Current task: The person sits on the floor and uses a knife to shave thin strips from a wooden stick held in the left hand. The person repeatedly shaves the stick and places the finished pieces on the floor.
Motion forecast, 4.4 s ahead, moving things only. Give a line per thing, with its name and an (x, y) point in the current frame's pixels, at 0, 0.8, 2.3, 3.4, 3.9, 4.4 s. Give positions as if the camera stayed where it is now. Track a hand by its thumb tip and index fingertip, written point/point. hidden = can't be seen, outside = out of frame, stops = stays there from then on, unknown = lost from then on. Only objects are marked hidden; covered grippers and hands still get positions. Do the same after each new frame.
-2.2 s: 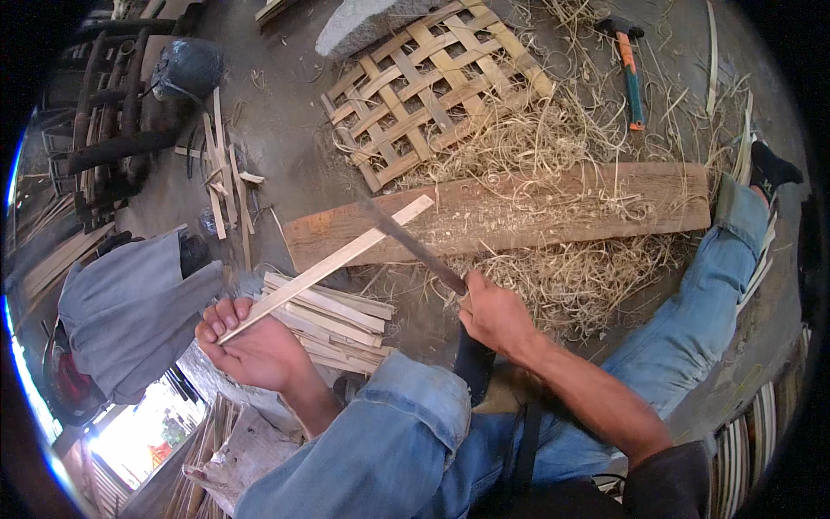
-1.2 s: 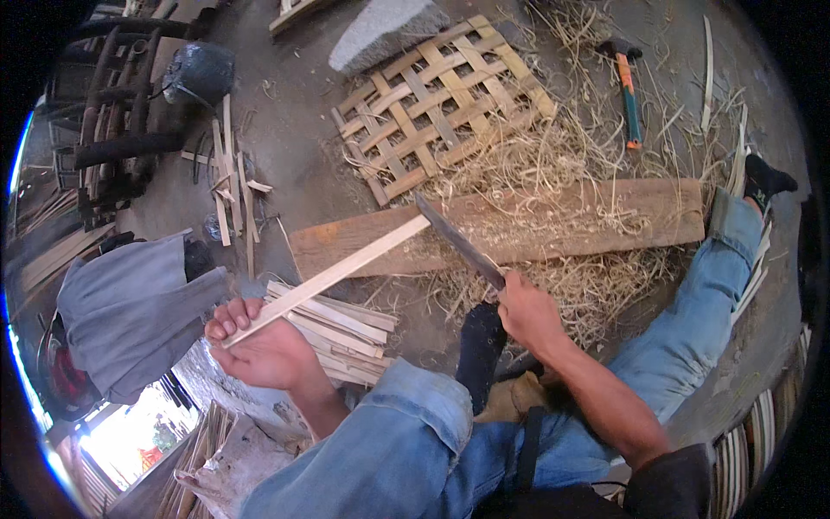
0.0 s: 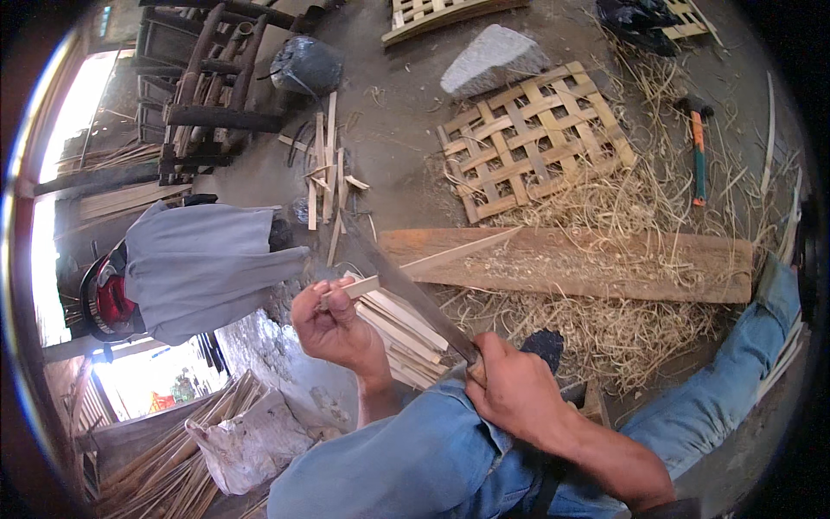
long knife with wooden handle: (432, 313) (537, 270) (507, 263) (502, 294) (493, 281) (483, 307)
thin flat wooden strip: (421, 265) (422, 268) (397, 266) (417, 271) (419, 281) (432, 291)
left hand: (333, 293)/(318, 289) (321, 299)/(308, 299) (338, 290)/(324, 284) (339, 306)/(320, 300) (334, 332)/(328, 320) (345, 335)/(340, 330)
right hand: (469, 388)/(479, 350) (546, 324)/(560, 311) (525, 329)/(539, 311) (523, 355)/(541, 339) (500, 336)/(520, 316) (522, 358)/(532, 344)

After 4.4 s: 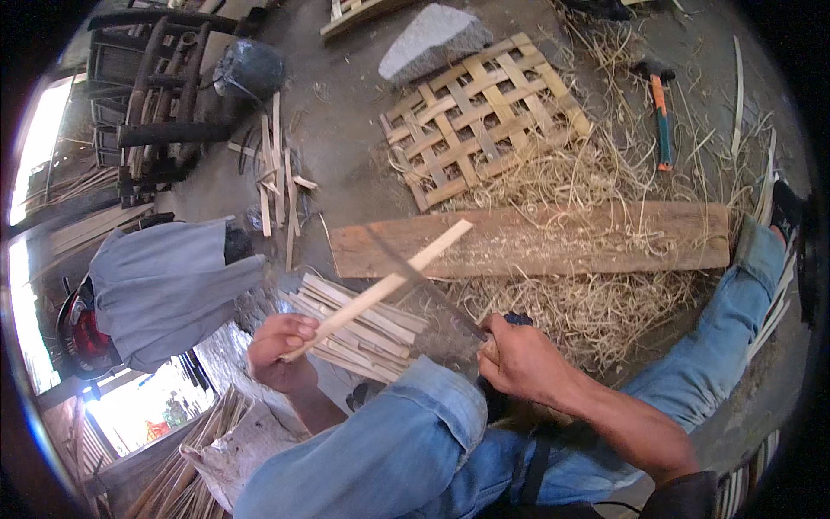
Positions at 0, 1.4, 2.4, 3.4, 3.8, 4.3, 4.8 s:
long knife with wooden handle: (441, 297) (483, 253) (409, 304) (480, 247) (499, 258) (552, 214) (566, 219)
thin flat wooden strip: (379, 289) (365, 258) (364, 266) (371, 273) (368, 272) (480, 259) (465, 249)
left hand: (294, 345)/(290, 340) (270, 303)/(267, 310) (292, 306)/(275, 310) (288, 317)/(274, 319) (275, 324)/(265, 325) (396, 348)/(392, 342) (455, 229)/(452, 202)
right hand: (489, 346)/(498, 331) (497, 301)/(508, 289) (436, 354)/(441, 331) (498, 307)/(507, 292) (509, 315)/(523, 301) (499, 253)/(514, 238) (504, 265)/(522, 248)

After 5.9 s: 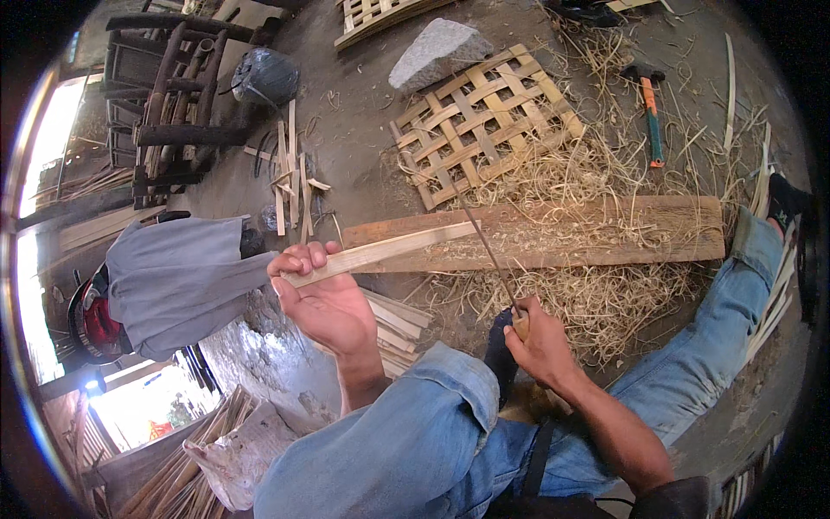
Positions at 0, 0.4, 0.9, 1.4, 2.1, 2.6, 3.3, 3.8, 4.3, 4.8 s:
long knife with wooden handle: (498, 270) (451, 293) (493, 274) (395, 321) (504, 272) (502, 277) (451, 279) (466, 259) (461, 270) (472, 259)
thin flat wooden strip: (379, 250) (383, 264) (387, 262) (414, 262) (412, 271) (385, 268) (374, 262) (360, 266) (369, 261) (375, 256)
left hand: (269, 281)/(292, 271) (281, 300)/(288, 295) (273, 301)/(285, 302) (283, 334)/(316, 347) (286, 337)/(312, 352) (270, 329)/(290, 338) (267, 309)/(274, 311) (259, 301)/(268, 302) (269, 296)/(274, 305) (258, 301)/(271, 288)
right hand: (508, 330)/(522, 308) (460, 359)/(477, 342) (503, 319)/(516, 305) (448, 370)/(457, 350) (520, 318)/(530, 308) (518, 328)/(529, 315) (470, 331)/(477, 312) (474, 313)/(490, 301) (483, 307)/(494, 292) (485, 313)/(496, 300)

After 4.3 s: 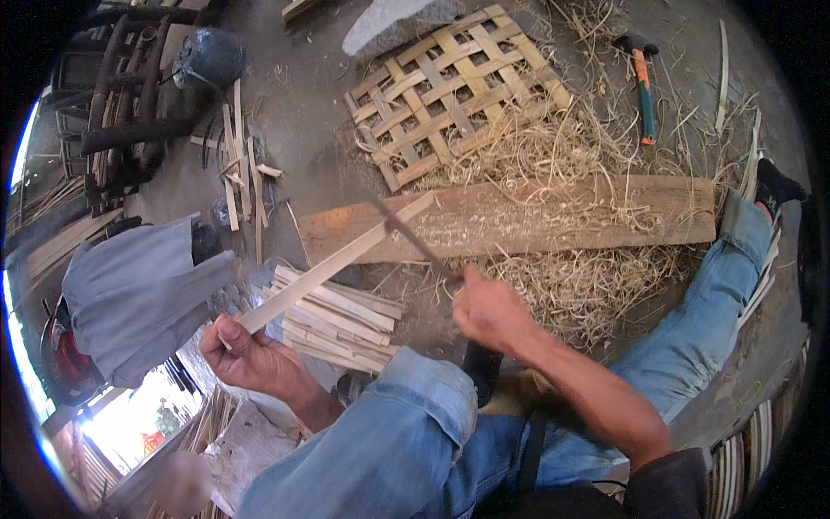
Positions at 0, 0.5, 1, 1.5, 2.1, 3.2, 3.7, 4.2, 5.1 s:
long knife with wooden handle: (433, 258) (445, 244) (430, 250) (457, 236) (380, 305) (430, 261) (310, 319) (314, 333) (448, 244)
left hand: (218, 327)/(227, 333) (207, 334)/(219, 317) (204, 349)/(237, 337) (205, 350)/(237, 340) (209, 346)/(230, 339) (204, 337)/(223, 323) (202, 331)/(214, 301) (223, 315)/(227, 325) (222, 333)/(227, 343)
right hand: (462, 299)/(472, 280) (464, 304)/(475, 288) (464, 297)/(470, 283) (475, 286)/(487, 271) (425, 349)/(433, 335) (467, 296)/(477, 275) (369, 352)/(383, 333) (384, 360)/(394, 337) (463, 292)/(474, 277)

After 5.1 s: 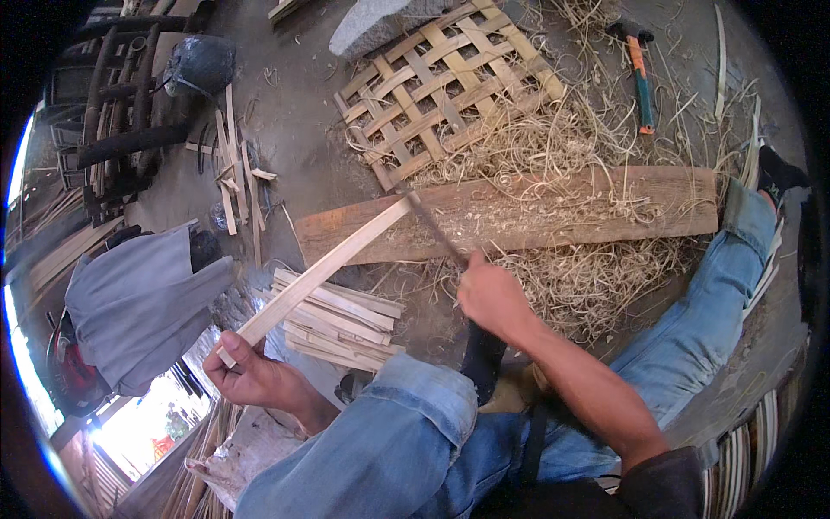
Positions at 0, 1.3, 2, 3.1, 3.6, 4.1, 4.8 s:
long knife with wooden handle: (446, 241) (438, 244) (443, 257) (496, 239) (497, 233) (413, 265) (466, 250)
thin flat wooden strip: (318, 272) (316, 264) (325, 270) (362, 264) (355, 262) (341, 259) (352, 265)
left hand: (221, 339)/(227, 349) (224, 320)/(231, 329) (219, 331)/(236, 334) (229, 359)/(272, 350) (223, 361)/(259, 342) (218, 319)/(203, 278) (220, 335)/(195, 274)
right hand: (462, 290)/(473, 274) (471, 287)/(481, 274) (476, 306)/(485, 290) (516, 288)/(524, 274) (520, 287)/(527, 268) (433, 331)/(445, 313) (489, 310)/(499, 292)

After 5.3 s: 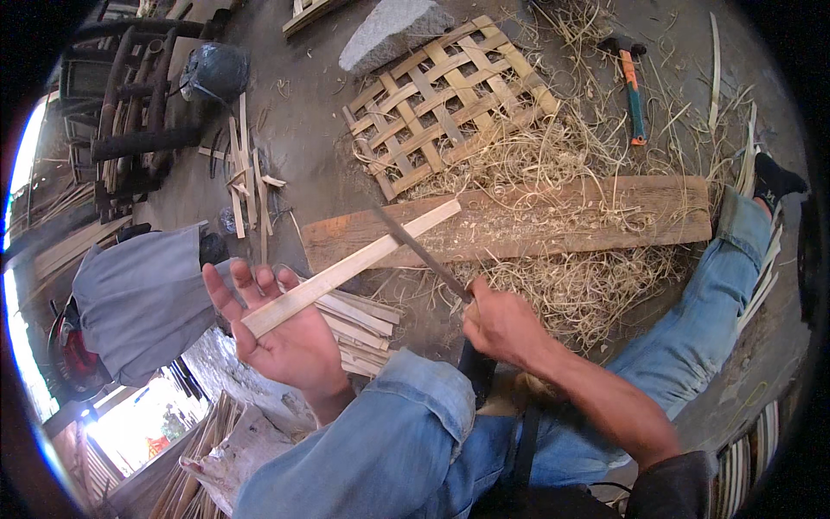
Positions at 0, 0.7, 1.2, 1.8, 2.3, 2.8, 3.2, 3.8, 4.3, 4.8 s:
long knife with wooden handle: (440, 270) (486, 242) (432, 280) (492, 262) (507, 290) (507, 290) (507, 290) (507, 290) (507, 290) hidden
thin flat wooden strip: (353, 263) (349, 267) (340, 257) (344, 293) (457, 312) (485, 346) (782, 318) hidden hidden hidden
left hand: (231, 327)/(208, 266) (231, 332)/(212, 269) (225, 312)/(224, 290) (169, 369)/(196, 363) (240, 224)/(262, 245) (311, 226)/(330, 238) (299, 313)/(324, 277) (287, 431)/(274, 401) outside outside
right hand: (471, 315)/(479, 300) (505, 291)/(515, 273) (476, 322)/(486, 306) (513, 305)/(524, 289) (512, 372)/(517, 342) (588, 395)/(584, 364) (742, 405)/(741, 391) (617, 473)/(618, 410) (609, 423)/(591, 442) (487, 477)/(488, 475)

